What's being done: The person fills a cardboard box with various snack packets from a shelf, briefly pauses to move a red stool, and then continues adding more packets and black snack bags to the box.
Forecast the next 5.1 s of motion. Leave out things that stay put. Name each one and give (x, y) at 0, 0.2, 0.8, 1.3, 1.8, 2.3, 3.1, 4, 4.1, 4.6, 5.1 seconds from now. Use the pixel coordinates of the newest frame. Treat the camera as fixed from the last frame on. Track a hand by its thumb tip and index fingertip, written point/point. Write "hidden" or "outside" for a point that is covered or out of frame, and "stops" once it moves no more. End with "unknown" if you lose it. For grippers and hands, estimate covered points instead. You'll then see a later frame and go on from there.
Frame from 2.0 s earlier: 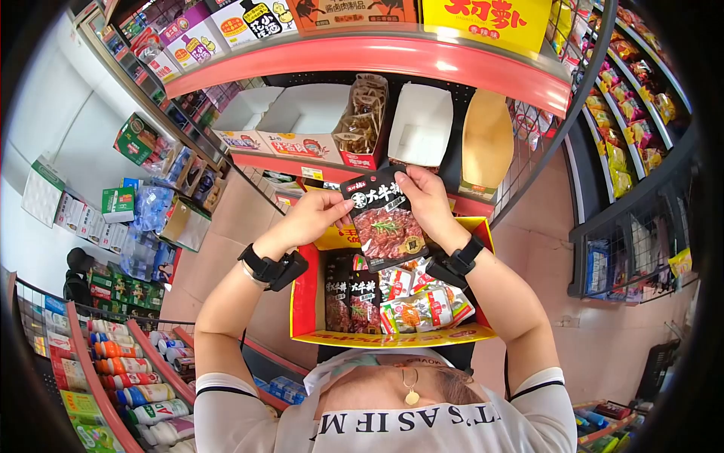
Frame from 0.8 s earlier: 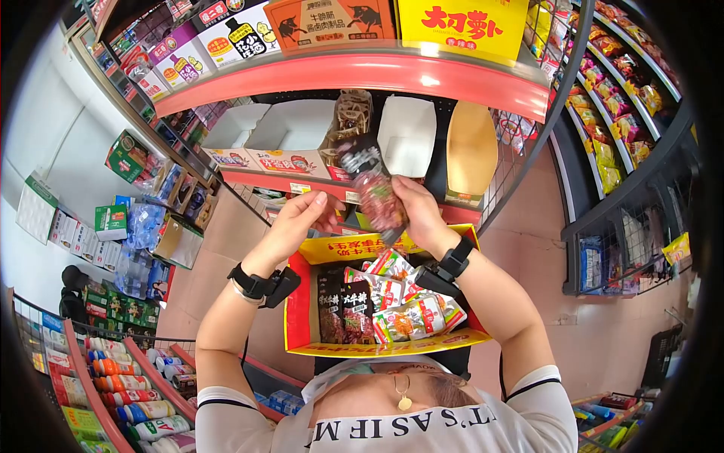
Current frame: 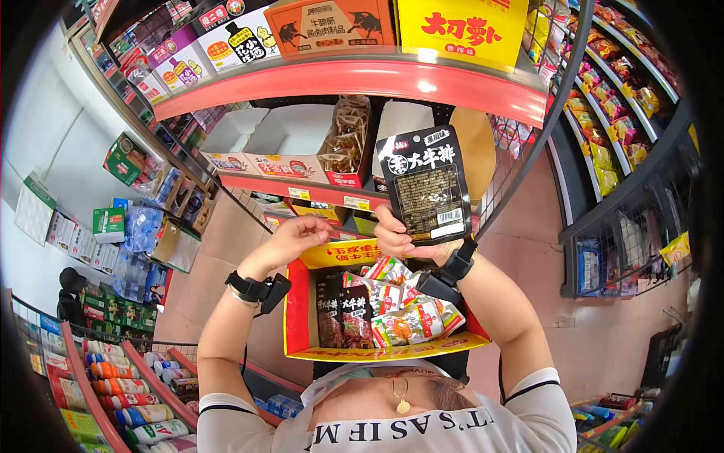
left hand: (327, 235)/(332, 232) (327, 235)/(332, 232) (327, 236)/(332, 233) (328, 237)/(333, 233) (327, 236)/(331, 233) (313, 228)/(315, 244) (313, 232)/(312, 248) stops

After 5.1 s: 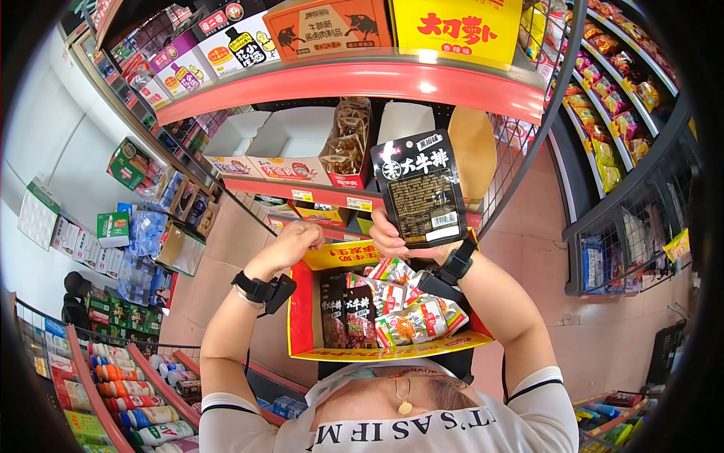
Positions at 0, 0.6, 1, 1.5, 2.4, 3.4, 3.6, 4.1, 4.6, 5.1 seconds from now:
black steak snack packet: (419, 190) (417, 190) (417, 190) (417, 191) (409, 194) (349, 321) stops
bunch of clear brown snack packets: hidden hidden hidden hidden (342, 156) (347, 155) (354, 150) (348, 135) (360, 204) (362, 232)
left hand: (318, 232)/(312, 248) (317, 232)/(314, 248) (318, 231)/(312, 247) (318, 230)/(309, 246) (319, 223)/(323, 241) (320, 168)/(318, 155) (336, 166)/(334, 151) (316, 124)/(312, 126) (340, 169)/(335, 174) (357, 199)/(351, 190)
right hand: (401, 193)/(402, 232) (400, 194)/(401, 233) (399, 196)/(400, 234) (398, 197)/(400, 234) (387, 206)/(394, 239) (355, 265)/(363, 267) (366, 225)/(375, 227) (378, 208)/(384, 208) (392, 183)/(377, 186) (362, 227)/(353, 213)

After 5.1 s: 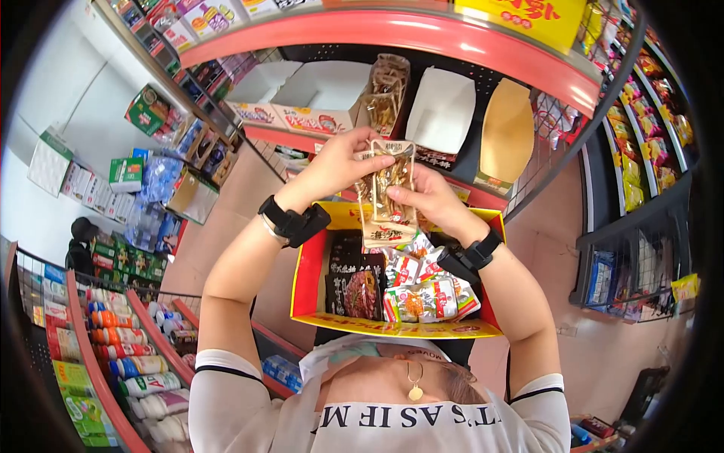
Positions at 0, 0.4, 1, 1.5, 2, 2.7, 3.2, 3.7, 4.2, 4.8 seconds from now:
bunch of clear brown snack packets: (388, 195) (364, 222) (357, 272) (357, 272) (357, 272) (357, 272) (357, 272) hidden hidden hidden
bunch of clear brown snack packets: hidden (377, 112) (377, 112) (385, 107) (383, 108) (386, 153) (352, 204) (349, 276) stops
bunch of clear brown snack packets: hidden hidden hidden hidden hidden hidden (380, 103) (380, 103) (380, 103) (393, 95)
left hand: (387, 159)/(381, 150) (363, 192)/(363, 185) (364, 201)/(371, 188) (377, 107)/(388, 74) (373, 107)/(380, 93) (363, 117)/(371, 116) (344, 171)/(352, 164) (364, 243)/(370, 237) (355, 120)/(360, 107) (382, 91)/(396, 69)
right hand: (389, 189)/(380, 173) (388, 187)/(390, 194) (391, 184)/(393, 194) (394, 183)/(394, 194) (393, 183)/(394, 197) (428, 148)/(411, 151) (387, 199)/(381, 197) (392, 187)/(393, 195) stops

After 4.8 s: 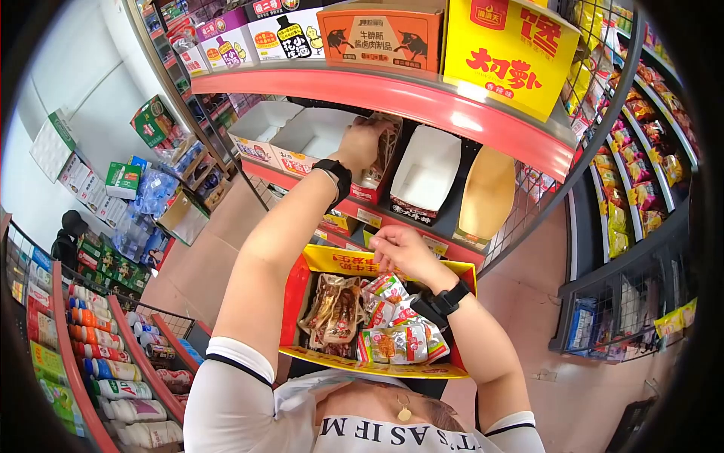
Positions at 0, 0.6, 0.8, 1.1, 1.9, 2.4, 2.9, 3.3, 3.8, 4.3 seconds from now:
bunch of clear brown snack packets: (384, 149) (373, 155) (370, 150) (347, 155) (330, 270) (341, 322) (343, 315) stops
bunch of clear brown snack packets: hidden hidden hidden hidden (378, 149) (378, 149) (378, 149) (383, 151) (374, 149) (342, 214)
left hand: (373, 144)/(389, 125) (375, 150)/(379, 138) (358, 139)/(353, 128) (322, 135)/(312, 129) (335, 225)/(327, 223) (343, 290)/(347, 269) (364, 159)/(369, 137) (384, 137)/(381, 114) (376, 132)/(372, 120) (338, 176)/(335, 172)
right hand: (373, 240)/(372, 249) (373, 240)/(373, 249) (373, 239)/(373, 249) (394, 216)/(391, 217) (378, 229)/(372, 240) (381, 226)/(376, 240) (373, 236)/(377, 244) (374, 238)/(377, 243) (373, 237)/(377, 242) (406, 205)/(393, 214)

